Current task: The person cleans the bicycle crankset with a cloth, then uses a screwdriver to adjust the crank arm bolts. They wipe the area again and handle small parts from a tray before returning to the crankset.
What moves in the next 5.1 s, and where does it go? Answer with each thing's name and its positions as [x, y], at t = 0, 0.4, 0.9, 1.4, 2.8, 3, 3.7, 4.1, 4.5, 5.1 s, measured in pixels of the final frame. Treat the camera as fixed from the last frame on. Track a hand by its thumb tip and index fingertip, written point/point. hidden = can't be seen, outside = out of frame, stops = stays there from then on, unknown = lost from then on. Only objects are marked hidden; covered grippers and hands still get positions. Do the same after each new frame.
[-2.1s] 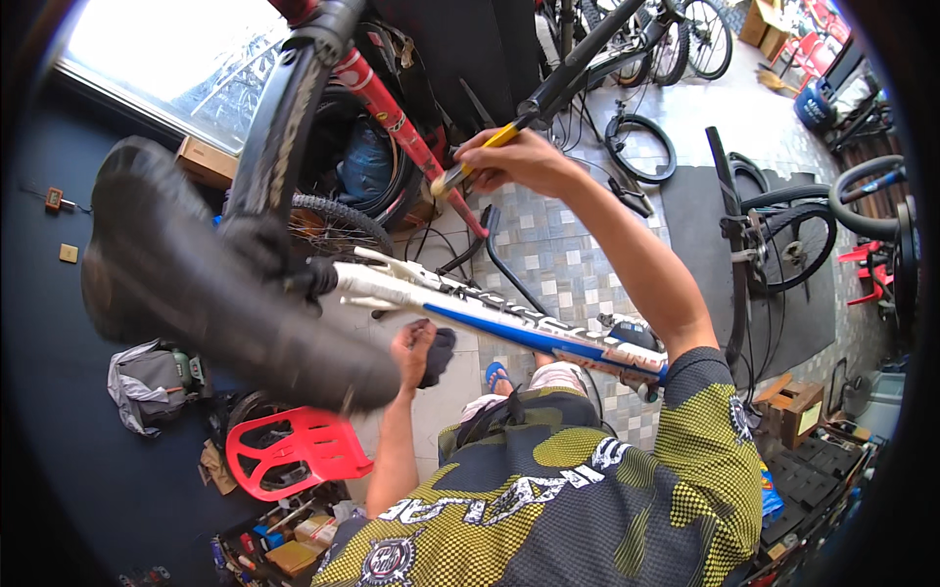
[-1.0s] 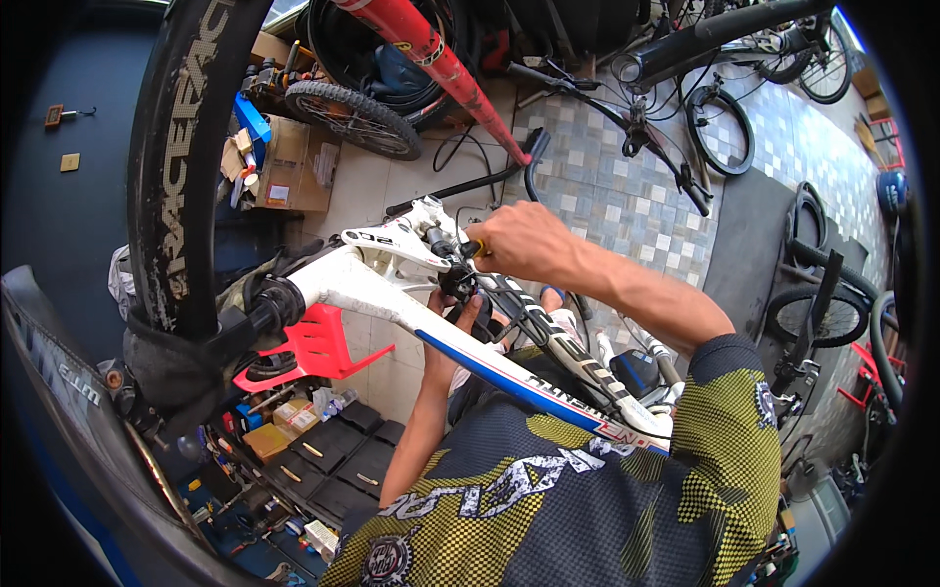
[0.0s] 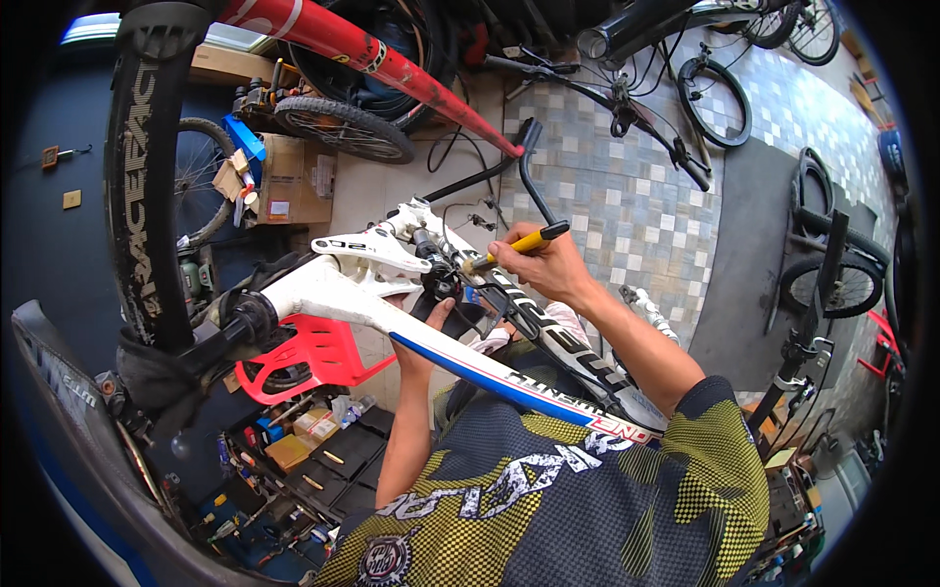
yellow-handled brush: [520, 245] [513, 240] [513, 243] [482, 250] [464, 285] [466, 275] [475, 260] [496, 252] [569, 156] [688, 563]
dark cleaning cloth: [449, 316] [445, 312] [443, 309] [447, 309] [438, 306] [437, 300] [444, 308] [443, 303] [436, 303] [405, 281]
left hand: [443, 297]/[403, 278] [432, 293]/[420, 278] [450, 295]/[413, 283] [428, 289]/[399, 275] [428, 285]/[401, 274] [427, 282]/[400, 271] [431, 288]/[402, 275] [434, 286]/[403, 274] [440, 293]/[405, 263] [417, 266]/[419, 238]
right hand: [490, 249]/[501, 259] [489, 241]/[500, 249] [486, 242]/[499, 258] [448, 258]/[470, 267] [455, 289]/[462, 273] [459, 279]/[465, 264] [451, 265]/[469, 262] [472, 261]/[481, 250] [525, 160]/[522, 141] outside/[729, 519]

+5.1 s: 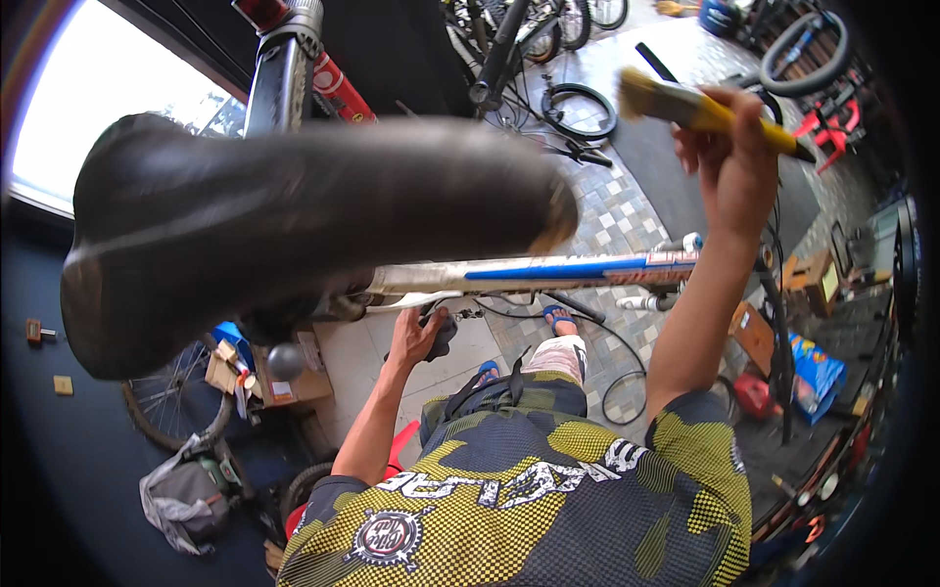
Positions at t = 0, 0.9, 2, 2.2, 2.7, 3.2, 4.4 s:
yellow-handled brush: [712, 114] [513, 313] [497, 308] [507, 291] [507, 299] [495, 306] [498, 331]
dark cleaning cloth: [439, 336] [405, 327] [417, 337] stops
white suspension rocker link: [408, 302] [415, 282] stops
left hand: [444, 312]/[433, 296] [390, 276]/[391, 281] stops
right hand: [754, 117]/[689, 91] [497, 310]/[499, 304] [482, 297]/[490, 286] [491, 285]/[499, 284] [499, 291]/[495, 290] [484, 308]/[489, 297] [485, 317]/[489, 303]

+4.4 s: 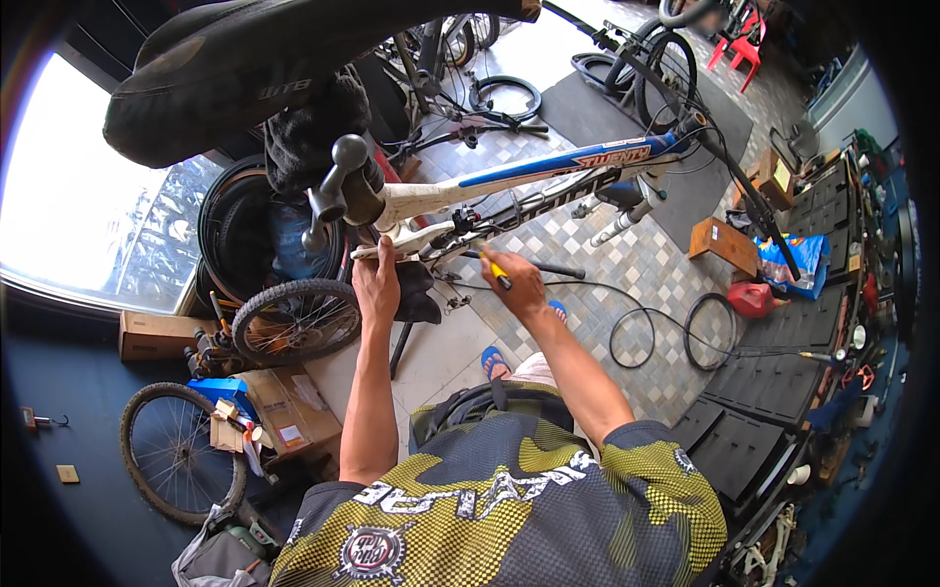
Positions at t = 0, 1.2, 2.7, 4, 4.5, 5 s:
yellow-handled brush: [495, 270] [470, 272] [431, 273] [443, 282] [505, 264] [480, 272]
right hand: [479, 261]/[480, 247] [461, 266]/[460, 246] [431, 287]/[426, 270] [441, 286]/[437, 277] [500, 270]/[498, 261] [465, 287]/[465, 281]

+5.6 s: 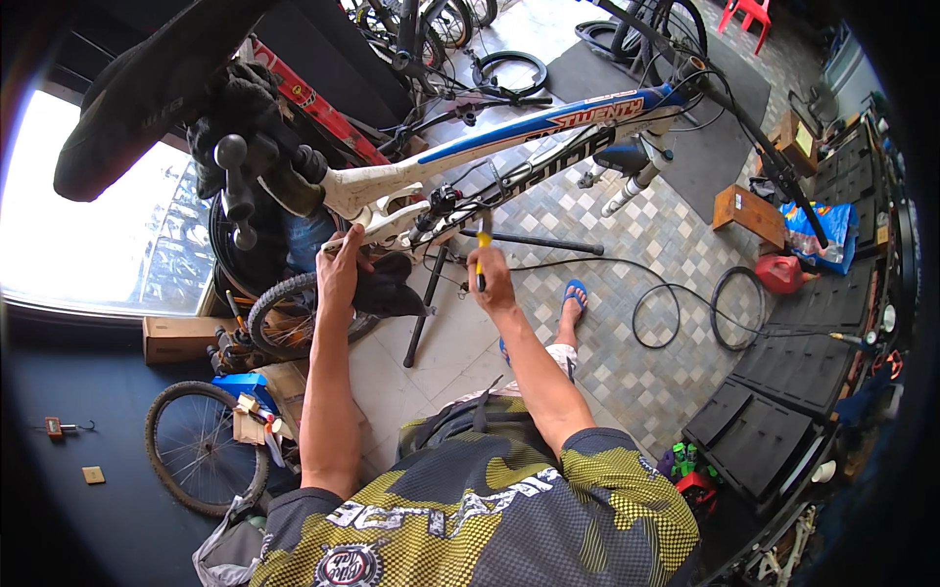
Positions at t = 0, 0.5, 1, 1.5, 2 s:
yellow-handled brush: [483, 251] [464, 251] [471, 258] [457, 265] [443, 274]
right hand: [462, 264]/[463, 261] [452, 270]/[452, 264] [465, 267]/[459, 250] [451, 270]/[447, 261] [440, 278]/[435, 270]

